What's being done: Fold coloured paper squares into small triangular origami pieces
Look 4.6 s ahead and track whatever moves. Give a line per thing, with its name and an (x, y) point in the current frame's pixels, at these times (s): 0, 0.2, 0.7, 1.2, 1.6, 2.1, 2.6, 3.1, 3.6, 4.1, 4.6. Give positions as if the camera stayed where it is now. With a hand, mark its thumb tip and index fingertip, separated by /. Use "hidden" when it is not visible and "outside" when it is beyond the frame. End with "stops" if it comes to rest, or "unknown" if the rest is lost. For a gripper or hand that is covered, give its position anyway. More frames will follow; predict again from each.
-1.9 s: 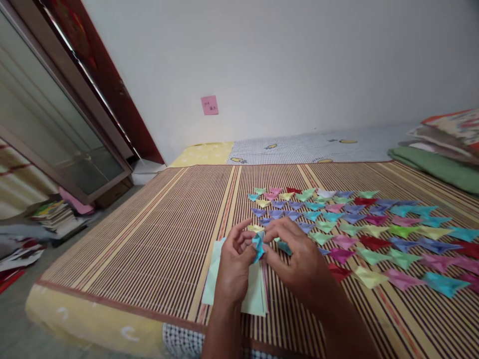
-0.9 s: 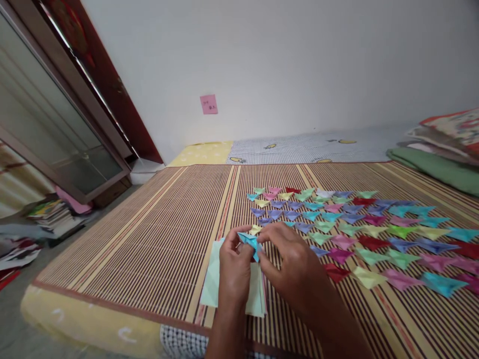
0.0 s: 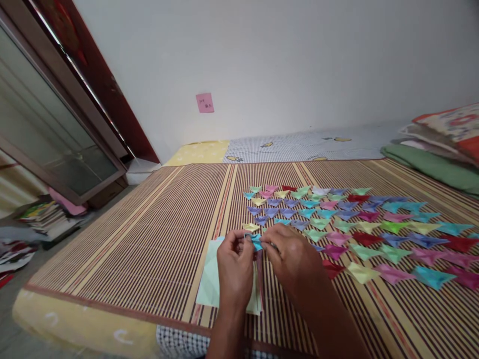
left hand: (252, 235)/(253, 238) (251, 234)/(251, 238) (255, 239)/(256, 240) (248, 236)/(250, 239) (247, 245)/(258, 248) (251, 245)/(259, 247) (252, 243)/(258, 248) (255, 246)/(263, 250) (259, 246)/(267, 249) (254, 235)/(256, 234) (253, 232)/(253, 233)
right hand: (267, 239)/(261, 248) (265, 241)/(260, 246) (263, 237)/(260, 248) (261, 238)/(258, 249) (262, 238)/(259, 250) (264, 241)/(258, 248) (272, 239)/(262, 241) (273, 238)/(274, 244) (275, 240)/(275, 248) (276, 236)/(278, 245) (269, 235)/(270, 244)

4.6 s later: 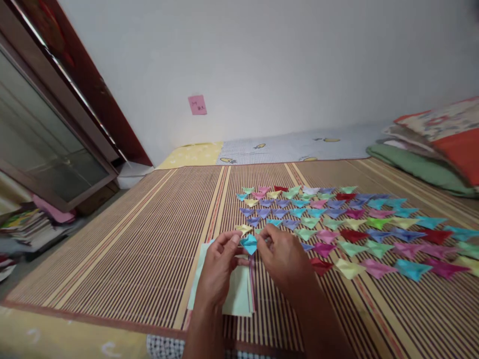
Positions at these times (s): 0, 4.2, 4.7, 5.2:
blue origami piece: (249, 243) (364, 188) stops
light green paper square: (226, 281) (226, 281) (219, 271) (231, 260)
right hand: (259, 236)/(260, 245) (200, 328)/(198, 290) (207, 292)/(210, 294) (240, 243)/(246, 248)

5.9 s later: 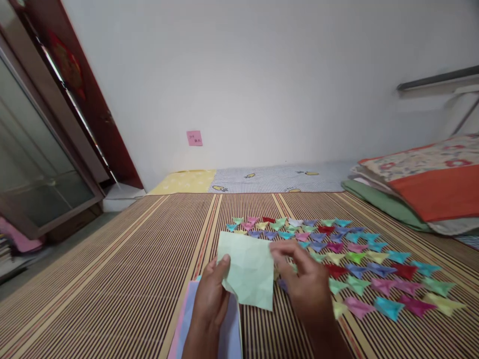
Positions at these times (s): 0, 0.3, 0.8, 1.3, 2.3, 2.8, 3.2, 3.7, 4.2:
light green paper square: (246, 269) (244, 266) (241, 265) (243, 248) (239, 255) (230, 257) (228, 259) (229, 249) (228, 249)
left hand: (236, 254)/(233, 255) (230, 252)/(231, 252) (228, 259)/(231, 260) (221, 253)/(214, 261) (222, 253)/(226, 254) (235, 259)/(231, 271) (229, 258)/(229, 277) (232, 257)/(239, 266) (233, 259)/(233, 257)
right hand: (268, 258)/(266, 257) (265, 252)/(271, 266) (261, 255)/(265, 266) (264, 250)/(271, 260) (258, 252)/(261, 254) (262, 252)/(261, 254) (255, 273)/(247, 265) (251, 260)/(250, 270) (249, 262)/(249, 252)

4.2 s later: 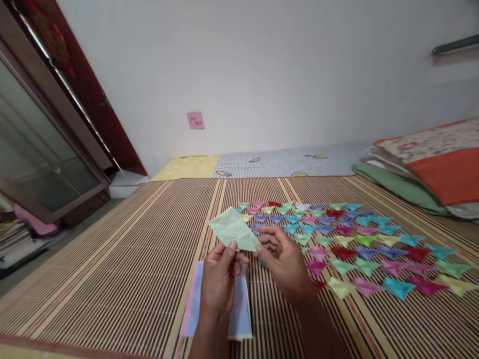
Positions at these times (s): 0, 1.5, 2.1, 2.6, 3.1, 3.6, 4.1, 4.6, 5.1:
light green paper square: (234, 231) (257, 249) (238, 239) (245, 239) (243, 239) (239, 239) (255, 270) (260, 274) (255, 259)
left hand: (241, 241)/(240, 240) (256, 256)/(257, 244) (233, 240)/(228, 229) (247, 243)/(251, 249) (244, 242)/(248, 254) (238, 243)/(244, 253) (249, 265)/(258, 277) (253, 267)/(260, 283) (245, 242)/(246, 236)
right hand: (257, 244)/(256, 234) (269, 251)/(263, 220) (255, 252)/(254, 260) (262, 243)/(264, 251) (259, 244)/(262, 242) (263, 243)/(272, 260) (258, 244)/(257, 255) (259, 252)/(261, 253) (261, 245)/(258, 253)

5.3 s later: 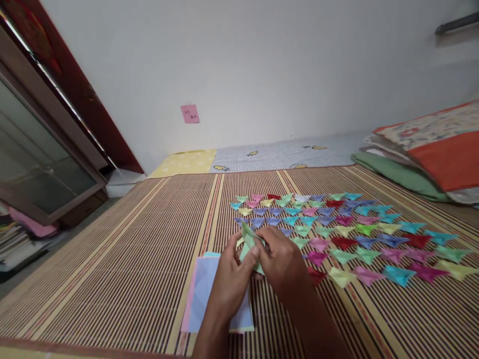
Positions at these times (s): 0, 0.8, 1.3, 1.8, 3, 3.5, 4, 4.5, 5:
light green paper square: (250, 247) (238, 253) (237, 247) (240, 245) (256, 257) (245, 255) (238, 253) (238, 257) (234, 257)
left hand: (257, 243)/(250, 231) (241, 250)/(239, 229) (234, 247)/(240, 236) (241, 246)/(237, 229) (244, 246)/(245, 255) (240, 250)/(249, 246) (227, 240)/(236, 241) (231, 253)/(238, 247) (239, 250)/(236, 250)
right hand: (259, 238)/(255, 245) (251, 242)/(240, 247) (254, 234)/(246, 234) (250, 235)/(252, 240) (257, 231)/(259, 242) (250, 238)/(254, 248) (252, 253)/(242, 245) (249, 244)/(247, 252) (245, 248)/(242, 250)

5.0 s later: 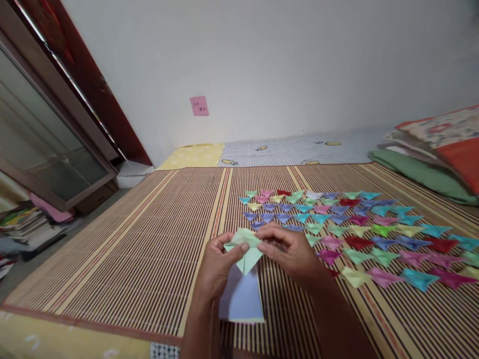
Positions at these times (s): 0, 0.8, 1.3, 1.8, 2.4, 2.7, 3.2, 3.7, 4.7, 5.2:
light green paper square: (245, 249) (246, 252) (250, 261) (245, 252) (247, 253) (248, 252) (249, 252) (247, 250) (244, 248) (239, 246)
left hand: (251, 243)/(247, 242) (254, 250)/(252, 245) (256, 251)/(250, 260) (235, 234)/(248, 244) (252, 245)/(242, 254) (251, 244)/(238, 251) (252, 242)/(239, 250) (252, 239)/(239, 234) (251, 246)/(247, 247) (243, 240)/(241, 239)
right hand: (258, 242)/(254, 243) (257, 241)/(264, 251) (255, 241)/(258, 249) (253, 245)/(253, 254) (255, 242)/(260, 252) (254, 240)/(260, 250) (254, 239)/(262, 247) (253, 237)/(254, 229) (248, 244)/(249, 243) (252, 239)/(254, 247)

